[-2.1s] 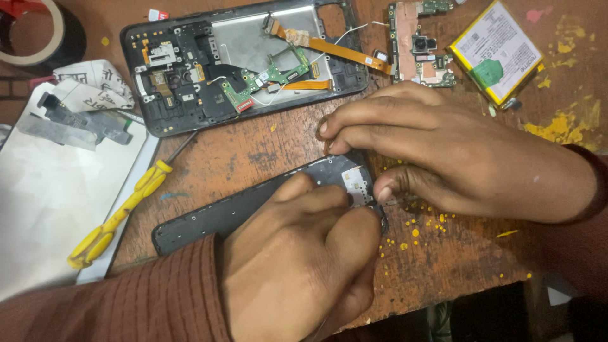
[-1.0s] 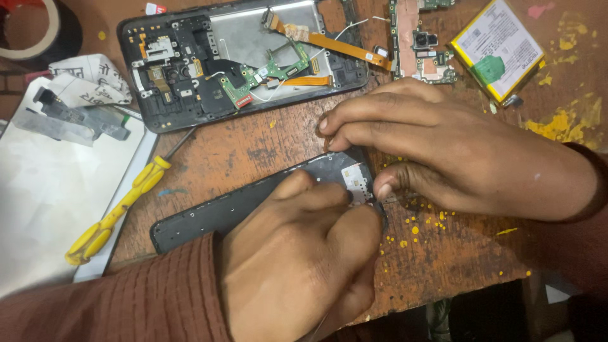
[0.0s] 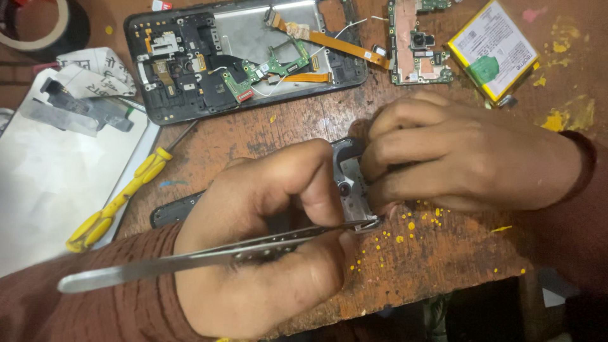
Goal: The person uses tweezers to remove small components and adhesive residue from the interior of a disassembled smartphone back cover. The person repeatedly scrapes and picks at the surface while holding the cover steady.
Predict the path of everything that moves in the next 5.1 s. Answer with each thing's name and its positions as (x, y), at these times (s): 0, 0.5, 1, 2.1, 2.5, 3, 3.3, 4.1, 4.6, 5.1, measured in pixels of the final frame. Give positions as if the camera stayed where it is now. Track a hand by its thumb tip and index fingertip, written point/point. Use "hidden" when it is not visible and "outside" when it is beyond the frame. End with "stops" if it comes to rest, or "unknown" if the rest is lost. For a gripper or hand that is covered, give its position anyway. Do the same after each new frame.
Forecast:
left hand: (334, 260)/(313, 251) (327, 275)/(311, 256) (324, 270)/(319, 259) (329, 273)/(316, 254) (334, 279)/(300, 257) (336, 283)/(304, 266) (330, 285)/(296, 268) (322, 279)/(301, 269) (330, 283)/(305, 273) (325, 280)/(302, 267)
right hand: (405, 198)/(377, 196) (398, 229)/(368, 205) (412, 219)/(379, 199) (420, 219)/(374, 208) (401, 260)/(366, 219) (413, 238)/(372, 210) (443, 217)/(397, 208) (429, 197)/(422, 167) (434, 215)/(383, 220) (402, 251)/(365, 229)

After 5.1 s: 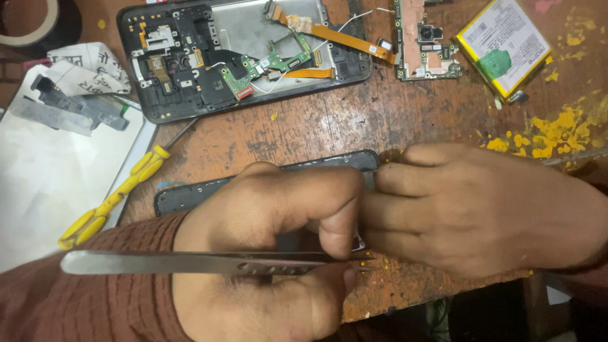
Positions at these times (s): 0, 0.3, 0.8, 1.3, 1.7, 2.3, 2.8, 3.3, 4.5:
metal tweezers: (219, 264) (215, 268) (219, 266) (241, 287) (335, 297) (332, 298) (332, 295) (332, 295) hidden
left hand: (334, 280)/(311, 267) (333, 286)/(313, 268) (335, 283)/(309, 270) (337, 263)/(335, 268) (354, 277)/(356, 268) (357, 272)/(359, 263) (360, 270)/(359, 262) (361, 275)/(358, 265) (359, 275)/(367, 249)
right hand: (410, 250)/(372, 227) (407, 261)/(374, 246) (437, 234)/(415, 208) (421, 215)/(397, 174) (416, 219)/(387, 187) (415, 218)/(387, 179) (413, 215)/(386, 180) (413, 214)/(385, 178) (408, 196)/(386, 173)

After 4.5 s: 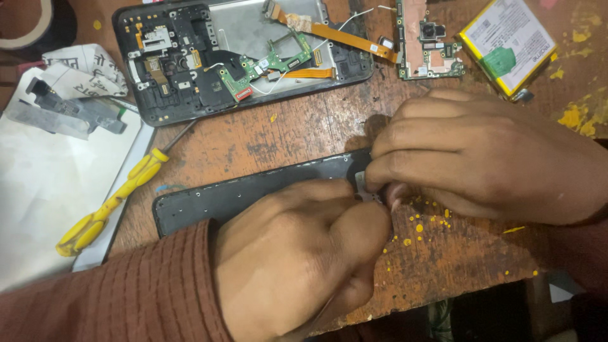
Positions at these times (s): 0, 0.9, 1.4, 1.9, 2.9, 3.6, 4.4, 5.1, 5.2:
metal tweezers: hidden hidden hidden (299, 301) (285, 309) (292, 309) (295, 306) (291, 307) (289, 308)
left hand: (353, 279)/(360, 253) (351, 281)/(353, 266) (347, 284)/(346, 264) (343, 292)/(327, 277) (328, 286)/(318, 276) (325, 289)/(313, 282) (322, 291)/(304, 283) (324, 286)/(308, 281) (326, 282)/(312, 279)
right hand: (401, 196)/(377, 175) (404, 192)/(377, 175) (404, 196)/(398, 181) (432, 223)/(384, 213) (411, 251)/(385, 222) (418, 261)/(383, 224) (443, 197)/(408, 202) (434, 250)/(387, 233) (425, 254)/(380, 236)

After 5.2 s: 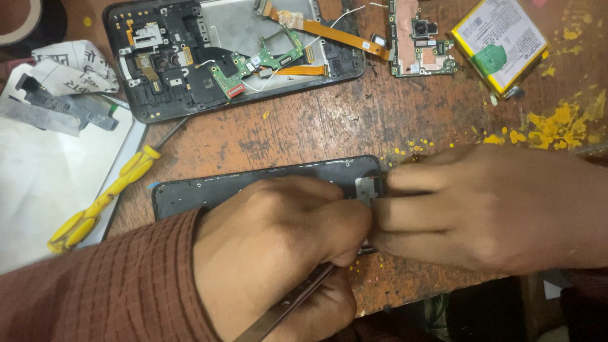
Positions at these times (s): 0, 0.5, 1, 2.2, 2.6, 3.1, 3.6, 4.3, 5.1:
metal tweezers: (292, 301) (293, 305) (297, 307) (286, 307) (286, 308) (285, 309) (286, 305) (296, 299) (315, 293)
left hand: (328, 276)/(314, 273) (324, 284)/(315, 276) (323, 281)/(324, 277) (322, 287)/(314, 281) (324, 288)/(312, 283) (322, 283)/(312, 281) (314, 288)/(310, 281) (339, 283)/(335, 264) (352, 267)/(347, 255)
right hand: (427, 251)/(382, 233) (429, 251)/(376, 234) (427, 260)/(374, 233) (430, 232)/(385, 235) (438, 224)/(394, 228) (425, 238)/(366, 245) (458, 219)/(421, 224) (412, 235)/(360, 159) (408, 236)/(350, 150)

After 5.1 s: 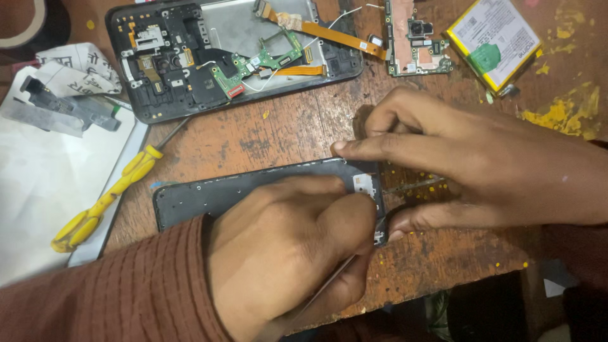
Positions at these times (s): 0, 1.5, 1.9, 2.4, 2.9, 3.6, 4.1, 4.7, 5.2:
metal tweezers: (318, 294) (322, 292) (322, 292) (321, 295) (320, 295) hidden hidden hidden (289, 286)
left hand: (354, 268)/(350, 257) (346, 278)/(344, 263) (346, 275)/(348, 261) (349, 277)/(349, 259) (350, 275)/(353, 255) (349, 282)/(350, 252) (354, 285)/(348, 256) (353, 268)/(354, 244) (353, 267)/(334, 258)
right hand: (409, 236)/(350, 152) (413, 239)/(352, 155) (413, 238)/(349, 155) (413, 239)/(347, 154) (417, 239)/(347, 154) (410, 239)/(345, 152) (412, 237)/(347, 154) (413, 237)/(343, 155) (405, 252)/(369, 199)

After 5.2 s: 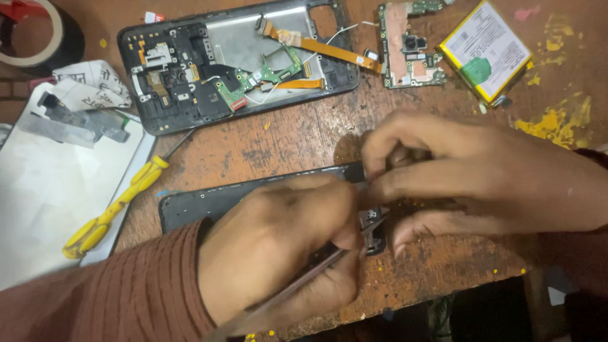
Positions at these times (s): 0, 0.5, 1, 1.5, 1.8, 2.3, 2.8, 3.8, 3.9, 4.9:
metal tweezers: (290, 288) (275, 279) (309, 276) (312, 271) (306, 269) (309, 273) (304, 274) (305, 309) (308, 298) (304, 288)
black phone back cover: (271, 220) (271, 211) (269, 208) (262, 225) (263, 226) (262, 229) stops
left hand: (353, 269)/(334, 260) (348, 269)/(321, 255) (343, 268)/(332, 251) (346, 239)/(338, 220) (338, 230)/(338, 214) (344, 233)/(338, 220) (338, 242)/(331, 222) (347, 230)/(339, 208) (345, 242)/(334, 219) (345, 248)/(332, 224)
right hand: (405, 254)/(369, 201) (412, 186)/(407, 165) (406, 186)/(386, 121) (391, 254)/(355, 148) (393, 267)/(365, 147) (394, 266)/(365, 153) (396, 273)/(364, 156) (389, 270)/(359, 156) (389, 267)/(362, 156) (383, 264)/(358, 153)

